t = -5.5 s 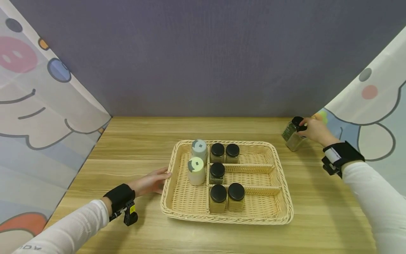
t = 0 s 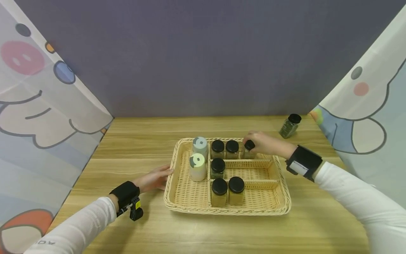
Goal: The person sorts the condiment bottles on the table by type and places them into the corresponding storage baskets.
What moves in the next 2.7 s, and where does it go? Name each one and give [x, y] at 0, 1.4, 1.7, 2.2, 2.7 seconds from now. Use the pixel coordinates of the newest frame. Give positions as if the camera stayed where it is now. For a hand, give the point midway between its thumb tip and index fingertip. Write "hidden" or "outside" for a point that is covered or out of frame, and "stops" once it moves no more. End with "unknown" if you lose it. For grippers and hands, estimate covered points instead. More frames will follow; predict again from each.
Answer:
right hand: [248, 150] [245, 154] [244, 153] [245, 145] [265, 121]

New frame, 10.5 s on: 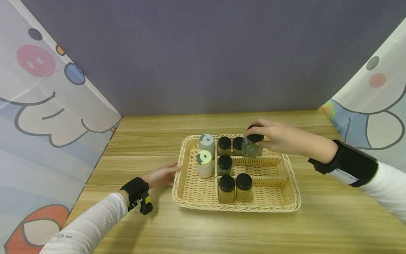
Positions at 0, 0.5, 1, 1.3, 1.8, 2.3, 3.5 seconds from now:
black-lidded jar of green herbs: [252, 145] [247, 154] [245, 161] [243, 164] [242, 166] stops
right hand: [253, 141] [247, 152] [245, 160] [243, 163] [241, 167] [240, 169] [240, 171]

